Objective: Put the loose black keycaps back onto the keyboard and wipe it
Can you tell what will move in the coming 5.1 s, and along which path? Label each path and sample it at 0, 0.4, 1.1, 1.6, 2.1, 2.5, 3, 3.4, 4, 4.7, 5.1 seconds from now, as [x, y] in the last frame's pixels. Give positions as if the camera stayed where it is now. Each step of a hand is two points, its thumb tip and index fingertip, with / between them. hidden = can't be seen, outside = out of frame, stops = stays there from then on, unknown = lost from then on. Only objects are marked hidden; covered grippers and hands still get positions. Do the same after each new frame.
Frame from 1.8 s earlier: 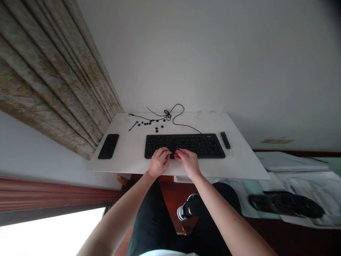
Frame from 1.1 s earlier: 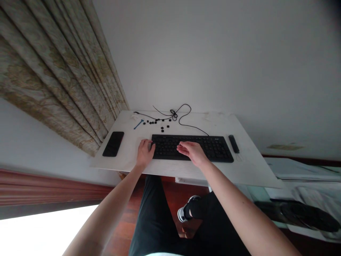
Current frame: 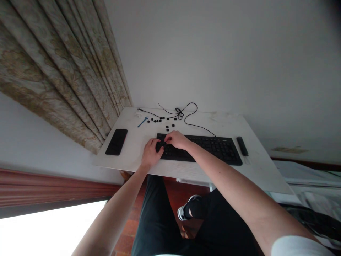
black keycap: [168, 130] [168, 130] [168, 130] [168, 130] [168, 130] [168, 130] [168, 130] [171, 128] [175, 125] [203, 147] [208, 150]
left hand: [161, 148]/[161, 142] [161, 148]/[161, 142] [161, 148]/[161, 142] [162, 149]/[162, 142] [164, 150]/[164, 142] [166, 150]/[165, 142] [170, 151]/[170, 145] [170, 130]/[168, 128] [176, 126]/[177, 126] [203, 148]/[199, 144] [211, 153]/[207, 146]
right hand: [168, 143]/[164, 144] [169, 143]/[167, 142] [168, 143]/[167, 142] [167, 144]/[167, 134] [167, 144]/[167, 137] [170, 137]/[170, 133] [212, 148]/[211, 148] [210, 148]/[210, 149] [211, 148]/[211, 149] [212, 151]/[210, 151] [211, 154]/[208, 150]

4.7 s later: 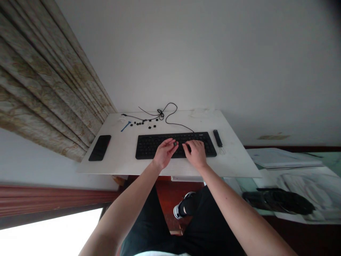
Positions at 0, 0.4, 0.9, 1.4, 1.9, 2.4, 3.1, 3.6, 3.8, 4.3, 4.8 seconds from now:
black keycap: [175, 143] [182, 145] [198, 140] [195, 142] [185, 138] [174, 141] [173, 142] [174, 141] [173, 142] hidden hidden
left hand: [174, 144]/[171, 140] [182, 148]/[180, 141] [155, 150]/[160, 147] [145, 148]/[146, 145] [142, 147]/[142, 144] stops
right hand: [184, 145]/[184, 146] [184, 148]/[181, 145] [197, 141]/[197, 140] [194, 143]/[194, 143] [185, 139]/[184, 138] [173, 143]/[172, 144] [171, 143]/[173, 144] [173, 143]/[175, 140] [173, 143]/[177, 140] [183, 133]/[188, 138] [186, 143]/[188, 146]

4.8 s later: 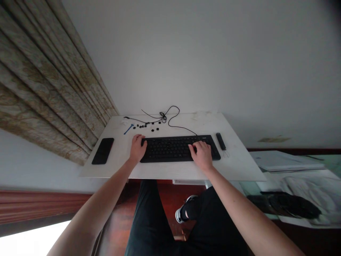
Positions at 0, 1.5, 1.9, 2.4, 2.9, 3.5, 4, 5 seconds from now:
black keycap: [158, 129] [177, 142] [188, 148] [193, 144] [195, 143] [172, 142] [169, 141] [169, 143]
left hand: [145, 142]/[146, 138] [174, 142]/[175, 140] [188, 149]/[188, 148] [189, 152]/[187, 146] [146, 152]/[146, 147] stops
right hand: [191, 146]/[192, 149] [193, 146]/[193, 148] [189, 151]/[188, 147] [194, 147]/[190, 145] [196, 145]/[194, 143] [171, 142]/[171, 144] [168, 142]/[168, 143] [168, 144]/[169, 140]

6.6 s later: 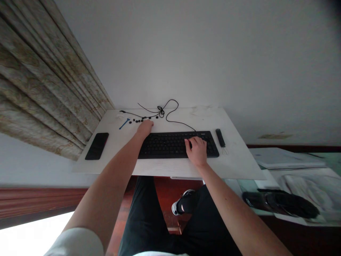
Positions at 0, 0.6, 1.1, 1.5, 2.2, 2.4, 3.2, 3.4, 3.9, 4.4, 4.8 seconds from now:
black keycap: [152, 125] [163, 135] [175, 142] [181, 140] [183, 144] [185, 142] [192, 139] [191, 139] [193, 139] [192, 139] [171, 144]
left hand: [151, 126]/[154, 127] [161, 137]/[159, 132] [175, 145]/[173, 139] [182, 146]/[180, 136] [139, 146]/[141, 143] [139, 145]/[140, 142] [139, 145]/[140, 143] [140, 146]/[141, 144] [142, 147]/[142, 144] [136, 145]/[138, 142] [138, 145]/[139, 143]
right hand: [186, 141]/[186, 143] [185, 142]/[186, 144] [182, 147]/[181, 142] [183, 145]/[180, 142] [180, 147]/[183, 145] [185, 144]/[185, 142] [192, 140]/[193, 139] [192, 140]/[192, 139] [193, 140]/[193, 138] [193, 139]/[192, 138] [170, 144]/[170, 146]

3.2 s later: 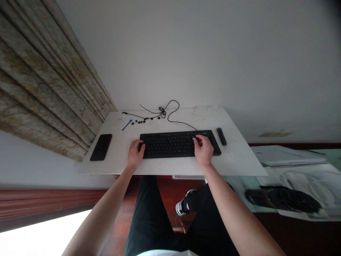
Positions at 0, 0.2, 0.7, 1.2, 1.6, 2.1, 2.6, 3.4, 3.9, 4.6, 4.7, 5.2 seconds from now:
black keycap: [194, 137] [194, 138] [195, 137] [194, 138] [174, 143] [167, 144] [166, 144] hidden hidden hidden hidden hidden
black keycap: [140, 122] [140, 122] [140, 122] [140, 122] [140, 122] [140, 122] [140, 122] [140, 122] [141, 121] [142, 119] [143, 119] [167, 140]
left hand: [143, 145]/[143, 143] [144, 146]/[145, 144] [145, 147]/[145, 144] [140, 146]/[142, 142] [141, 145]/[142, 143] [141, 146]/[142, 142] [141, 146]/[142, 142] [143, 146]/[143, 142] [141, 127]/[144, 122] [142, 124]/[145, 121] [145, 123]/[146, 118] [166, 141]/[166, 137]
right hand: [195, 139]/[195, 137] [194, 139]/[194, 138] [196, 139]/[195, 137] [195, 138]/[194, 137] [172, 143]/[173, 146] [166, 145]/[167, 146] [166, 145]/[167, 144] [187, 144]/[189, 144] stops

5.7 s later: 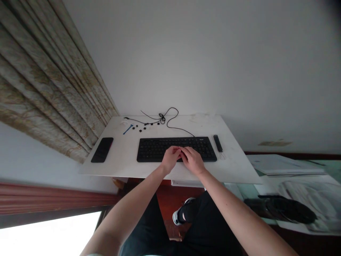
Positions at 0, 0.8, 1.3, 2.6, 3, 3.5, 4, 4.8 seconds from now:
black keycap: [181, 150] [184, 146] [154, 138] [152, 140] [153, 139] [152, 140] [152, 140] hidden
left hand: [182, 150]/[181, 150] [142, 150]/[141, 145] stops
right hand: [182, 154]/[177, 149] [185, 148]/[184, 147] [154, 140]/[155, 140] [151, 141]/[153, 141] [152, 140]/[154, 140] [152, 141]/[153, 140] [152, 141]/[154, 139] [155, 136]/[155, 139]

